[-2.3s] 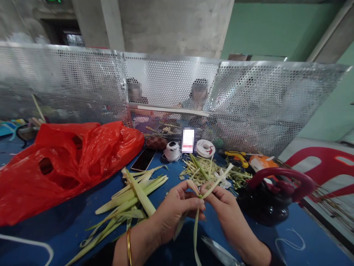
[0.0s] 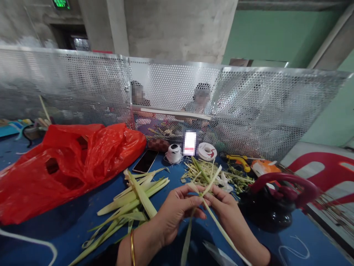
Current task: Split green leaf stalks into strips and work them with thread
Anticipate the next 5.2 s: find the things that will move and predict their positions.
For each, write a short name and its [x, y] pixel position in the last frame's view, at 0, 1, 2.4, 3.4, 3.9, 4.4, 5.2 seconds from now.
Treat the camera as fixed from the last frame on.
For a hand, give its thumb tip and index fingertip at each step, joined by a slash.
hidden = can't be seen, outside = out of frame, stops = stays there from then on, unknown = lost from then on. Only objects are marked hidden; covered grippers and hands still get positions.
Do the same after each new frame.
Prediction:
woven pale green leaf strips: [201, 197] [196, 193] [194, 195] [195, 192] [196, 192] [192, 187] [192, 189]
left hand: [206, 200]/[206, 192] [198, 189]/[202, 195] [200, 194]/[196, 194] [197, 194]/[198, 190] [200, 194]/[199, 192] [197, 187]/[195, 184] [196, 188]/[193, 183]
right hand: [202, 191]/[200, 193] [203, 191]/[199, 184] [204, 200]/[205, 212] unknown

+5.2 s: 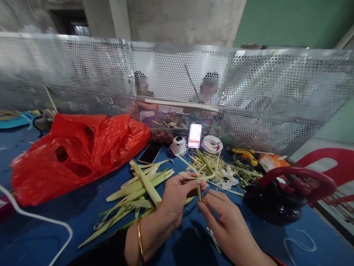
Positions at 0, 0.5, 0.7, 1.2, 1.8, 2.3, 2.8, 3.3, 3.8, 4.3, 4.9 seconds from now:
woven pale green leaf strips: [198, 180] [200, 184] [205, 187] [208, 192] [203, 192] [209, 194] [209, 202] [194, 184] [192, 181] [201, 185] [201, 191]
left hand: [203, 179]/[198, 175] [204, 180]/[203, 183] [209, 184]/[207, 186] [213, 192]/[211, 198] [204, 198]/[207, 204] [208, 198]/[210, 210] [212, 205]/[212, 214] [199, 175]/[201, 180] [196, 175]/[199, 177] [203, 188]/[201, 187] [199, 191]/[204, 188]
right hand: [202, 202]/[207, 218] [209, 190]/[207, 198] [208, 184]/[205, 185] [212, 181]/[211, 187] [207, 192]/[204, 188] [211, 189]/[214, 190] [217, 184]/[219, 188] [203, 209]/[191, 208] [198, 208]/[188, 204] [208, 192]/[202, 179] [198, 194]/[198, 201]

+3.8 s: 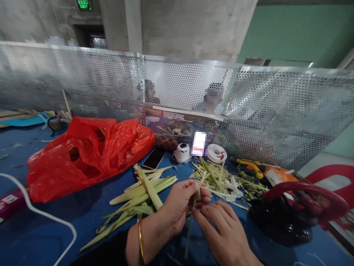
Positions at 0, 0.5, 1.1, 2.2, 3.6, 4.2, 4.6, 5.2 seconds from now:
woven pale green leaf strips: [197, 190] [206, 194] [205, 201] [207, 193] [209, 217] [193, 192] [200, 201] [200, 196]
left hand: [202, 184]/[204, 186] [208, 198]/[206, 197] [203, 200]/[209, 198] [208, 188]/[206, 193] [219, 235]/[220, 241] [203, 188]/[204, 192] [212, 195]/[208, 200] [208, 189]/[206, 193]
right hand: [203, 218]/[193, 213] [213, 202]/[207, 188] [203, 204]/[202, 211] [210, 195]/[207, 195] [205, 206]/[205, 211] [198, 220]/[191, 217] [201, 223]/[190, 220] [214, 198]/[210, 202]

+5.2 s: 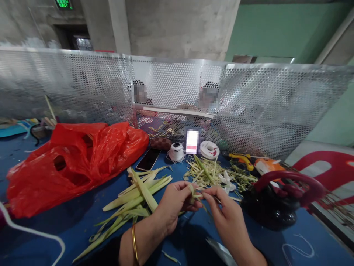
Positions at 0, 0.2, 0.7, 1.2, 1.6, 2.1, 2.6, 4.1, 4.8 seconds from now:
woven pale green leaf strips: [193, 193] [194, 194] [191, 191] [201, 202] [203, 206] [198, 197] [201, 200] [199, 204] [211, 217]
left hand: [199, 186]/[198, 190] [199, 186]/[199, 192] [193, 184]/[197, 187] [209, 200]/[206, 204] [210, 206]/[211, 210] [201, 194]/[204, 195] [207, 202]/[208, 206] [208, 213]/[210, 217] [211, 223]/[211, 229]
right hand: [206, 194]/[203, 198] [208, 193]/[204, 196] [207, 199]/[200, 193] [207, 194]/[206, 201] [205, 193]/[208, 202] [211, 202]/[202, 202] [214, 191]/[209, 192] [202, 202]/[200, 210] [216, 193]/[213, 196]

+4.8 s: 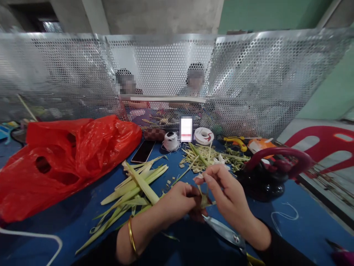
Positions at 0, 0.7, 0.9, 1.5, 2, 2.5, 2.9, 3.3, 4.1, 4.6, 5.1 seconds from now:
woven pale green leaf strips: [203, 199] [200, 193] [188, 178] [187, 174] [182, 173] [191, 180] [193, 180] [197, 186] [194, 191] [203, 199] [201, 218]
left hand: [204, 205]/[204, 210] [211, 196]/[209, 201] [197, 174]/[197, 177] [196, 180]/[194, 170] [191, 172]/[190, 167] [198, 182]/[197, 178] [197, 184]/[196, 180] [206, 186]/[204, 194] [204, 206]/[200, 213] [215, 211]/[210, 218] [207, 222]/[206, 221]
right hand: [207, 176]/[205, 180] [204, 178]/[199, 179] [218, 178]/[216, 175] [188, 191]/[188, 197] [186, 204]/[194, 212] [199, 177]/[201, 184] [206, 171]/[205, 176] [200, 175]/[203, 186] [194, 187]/[195, 194] [200, 181]/[198, 186] [200, 207]/[203, 219]

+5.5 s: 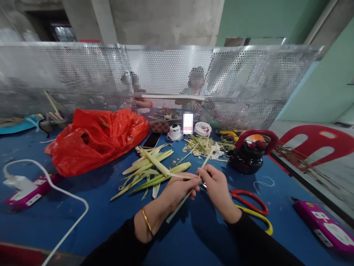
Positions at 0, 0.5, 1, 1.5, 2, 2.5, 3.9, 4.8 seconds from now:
woven pale green leaf strips: [199, 177] [198, 177] [197, 176] [192, 170] [190, 171] [193, 171] [199, 184] [192, 172]
left hand: [204, 178]/[201, 182] [205, 181]/[204, 179] [202, 176]/[200, 174] [197, 171]/[193, 168] [194, 170]/[191, 167] [197, 172]/[194, 169] [206, 186]/[200, 198] [197, 170]/[197, 178]
right hand: [198, 168]/[201, 178] [200, 166]/[203, 176] [209, 161]/[208, 166] [191, 178]/[196, 188] [191, 181]/[195, 191] [197, 173]/[196, 179] [198, 173]/[201, 178] [196, 175]/[198, 183]

